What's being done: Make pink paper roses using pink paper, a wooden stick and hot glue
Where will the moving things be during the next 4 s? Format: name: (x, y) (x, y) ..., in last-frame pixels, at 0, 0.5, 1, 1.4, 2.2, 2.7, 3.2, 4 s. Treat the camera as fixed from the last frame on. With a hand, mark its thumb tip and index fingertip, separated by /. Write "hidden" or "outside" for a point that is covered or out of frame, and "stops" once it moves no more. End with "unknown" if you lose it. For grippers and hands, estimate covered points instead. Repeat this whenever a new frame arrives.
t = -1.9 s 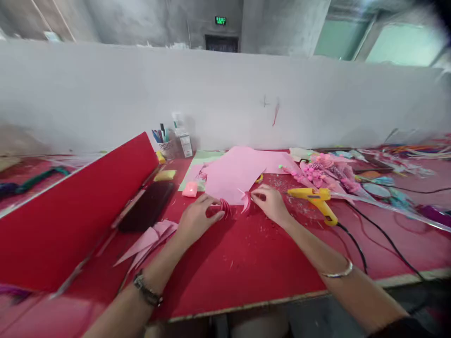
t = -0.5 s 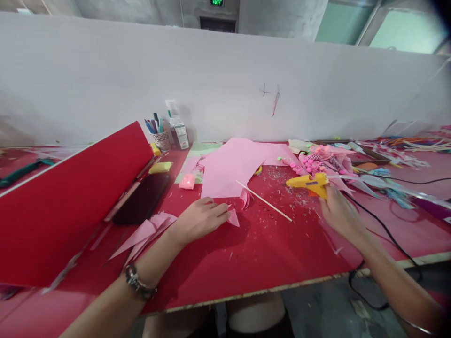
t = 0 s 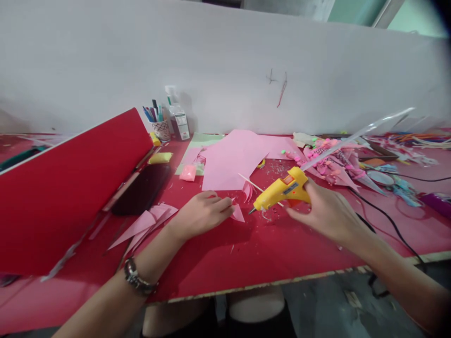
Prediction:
yellow hot glue gun: (285, 190) (274, 194) (275, 195) (274, 194) (273, 193) (271, 192) (271, 190) (269, 189)
right hand: (288, 206)/(298, 192) (284, 205)/(285, 193) (286, 207)/(289, 198) (285, 205)/(289, 198) (285, 205)/(289, 198) (284, 203)/(286, 196) (283, 202)/(284, 192) (281, 200)/(282, 193)

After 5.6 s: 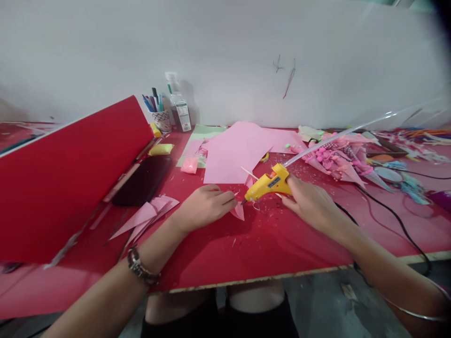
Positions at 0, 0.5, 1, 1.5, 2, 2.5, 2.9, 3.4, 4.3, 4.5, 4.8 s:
yellow hot glue gun: (271, 183) (273, 188) (273, 191) (274, 193) (285, 193) (325, 166) stops
curled pink paper petal cluster: (249, 181) (249, 181) (249, 181) (249, 181) (249, 181) (249, 181) (249, 181) (249, 181) (247, 191) (244, 198) (245, 197)
right hand: (284, 195)/(284, 186) (287, 200)/(287, 192) (287, 204)/(286, 195) (288, 207)/(287, 198) (290, 210)/(297, 200) (328, 176)/(329, 168) (323, 181)/(327, 175) (309, 192)/(310, 196) (252, 184)/(246, 185) (249, 193)/(242, 194) (248, 193)/(244, 195)

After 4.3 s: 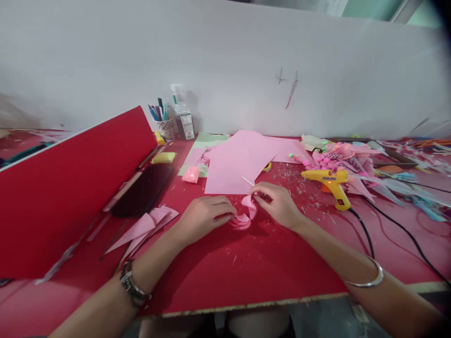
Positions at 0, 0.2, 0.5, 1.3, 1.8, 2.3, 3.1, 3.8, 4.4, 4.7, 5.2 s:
curled pink paper petal cluster: (249, 207) (247, 215) (247, 215) (248, 219) (247, 222) (249, 223) (247, 222) (246, 225) (246, 225) (247, 225) (247, 218)
left hand: (232, 216)/(236, 216) (233, 218)/(234, 218) (233, 218)/(235, 218) (230, 214)/(232, 214) (229, 210)/(233, 207) (236, 221)/(235, 222) (231, 221)/(232, 224) (235, 222)/(233, 223) (233, 220)/(230, 225) (236, 223)/(230, 219) (233, 215)/(229, 218)
right hand: (255, 197)/(249, 198) (251, 207)/(244, 207) (251, 206)/(246, 208) (254, 206)/(248, 208) (253, 214)/(249, 214) (253, 214)/(247, 213) (252, 216)/(248, 219) (250, 219)/(252, 223) (249, 220)/(251, 224) (251, 217)/(245, 219) (254, 218)/(248, 218)

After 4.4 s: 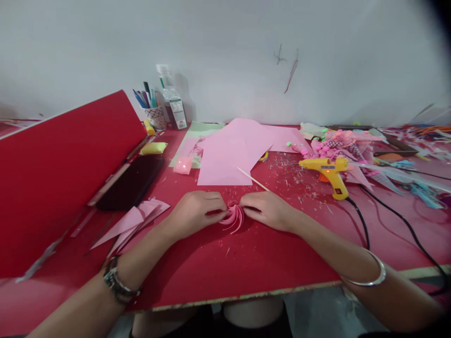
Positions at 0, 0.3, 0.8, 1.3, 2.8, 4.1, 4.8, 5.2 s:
left hand: (225, 212)/(222, 217) (228, 215)/(223, 211) (225, 207)/(221, 210) (228, 209)/(222, 208) (229, 212)/(226, 216) (228, 212)/(231, 211) (230, 220)/(232, 208) (234, 224)/(234, 189)

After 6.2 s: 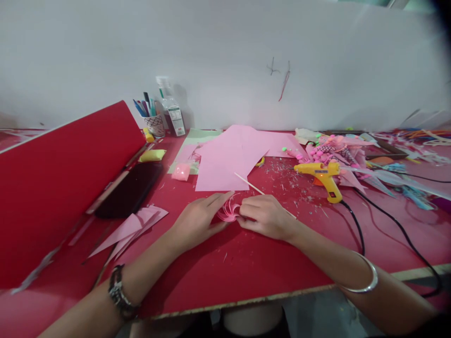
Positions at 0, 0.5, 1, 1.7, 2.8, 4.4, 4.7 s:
pink paper triangle: (123, 231) (123, 231) (123, 231) (123, 231) (123, 231) (150, 220) (168, 213)
left hand: (227, 219)/(234, 194) (227, 219)/(234, 196) (227, 218)/(232, 199) (227, 224)/(234, 211) (213, 202)/(218, 203) (154, 231)/(153, 218) unknown
right hand: (239, 217)/(245, 221) (237, 219)/(236, 217) (236, 237)/(229, 200) (234, 228)/(230, 206) (243, 203)/(237, 197) (246, 193)/(245, 201) (240, 200)/(237, 206)

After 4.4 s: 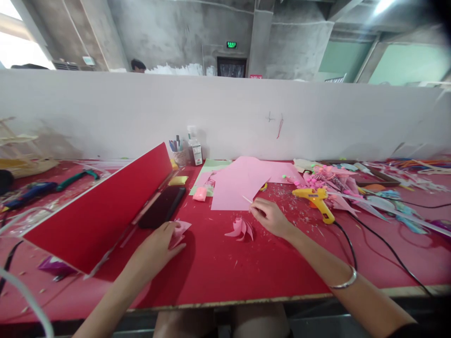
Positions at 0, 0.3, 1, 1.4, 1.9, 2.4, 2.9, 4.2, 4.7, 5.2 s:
yellow hot glue gun: (316, 199) (316, 199) (316, 199) (316, 199) (316, 199) (316, 199) (316, 199) (273, 187) (263, 202) (259, 205)
pink paper triangle: (179, 230) (194, 224) (234, 207) (239, 213) (241, 218) (240, 211) (228, 207) (222, 207) (229, 212) (228, 212)
right hand: (253, 210)/(253, 216) (249, 213)/(247, 218) (233, 223)/(230, 221) (232, 224)/(228, 225) (242, 228)/(250, 230) (258, 222)/(252, 215) (318, 214)/(328, 205) (269, 199)/(276, 198) (260, 212)/(264, 197) (264, 213)/(262, 201)

